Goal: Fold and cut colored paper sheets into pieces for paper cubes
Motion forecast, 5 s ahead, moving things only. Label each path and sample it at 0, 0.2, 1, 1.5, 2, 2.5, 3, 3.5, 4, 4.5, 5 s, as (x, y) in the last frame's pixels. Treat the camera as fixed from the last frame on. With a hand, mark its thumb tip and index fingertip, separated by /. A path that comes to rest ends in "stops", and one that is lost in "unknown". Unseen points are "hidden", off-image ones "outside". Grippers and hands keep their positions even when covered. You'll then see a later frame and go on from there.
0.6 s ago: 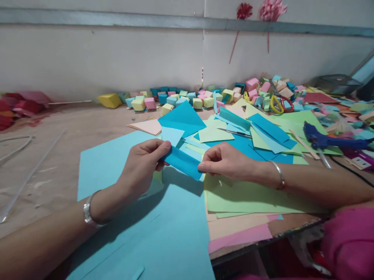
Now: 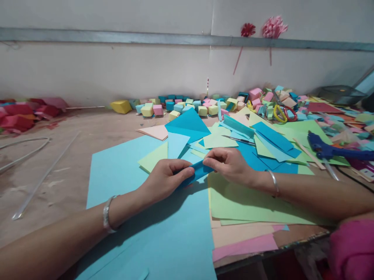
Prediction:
folded teal-blue paper piece: (196, 171) (196, 169) (199, 157) (198, 156) (199, 168) (196, 167) (197, 173) (198, 175) (196, 181) (201, 182) (199, 182)
left hand: (196, 170)/(193, 178) (193, 165)/(188, 176) (190, 167)/(190, 153) (185, 160)/(189, 154) (191, 166)/(191, 153) (193, 172)/(188, 160) (186, 159)/(176, 173) (189, 168)/(186, 154) (197, 175)/(191, 157) (186, 166)/(189, 160) (184, 167)/(187, 164)
right hand: (204, 161)/(206, 167) (206, 156)/(208, 161) (207, 147)/(214, 154) (204, 158)/(202, 144) (207, 157)/(202, 143) (204, 171)/(205, 167) (205, 166)/(201, 162) (206, 168)/(200, 162) (203, 170)/(198, 150) (208, 162)/(200, 158) (205, 163)/(200, 165)

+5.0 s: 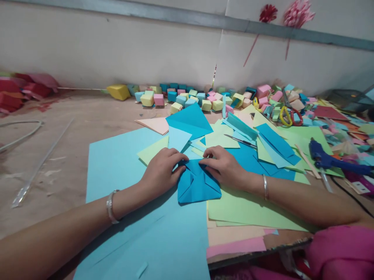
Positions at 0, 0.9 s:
left hand: (184, 166)/(187, 162) (189, 180)/(194, 189)
right hand: (206, 164)/(200, 165) (205, 180)/(202, 185)

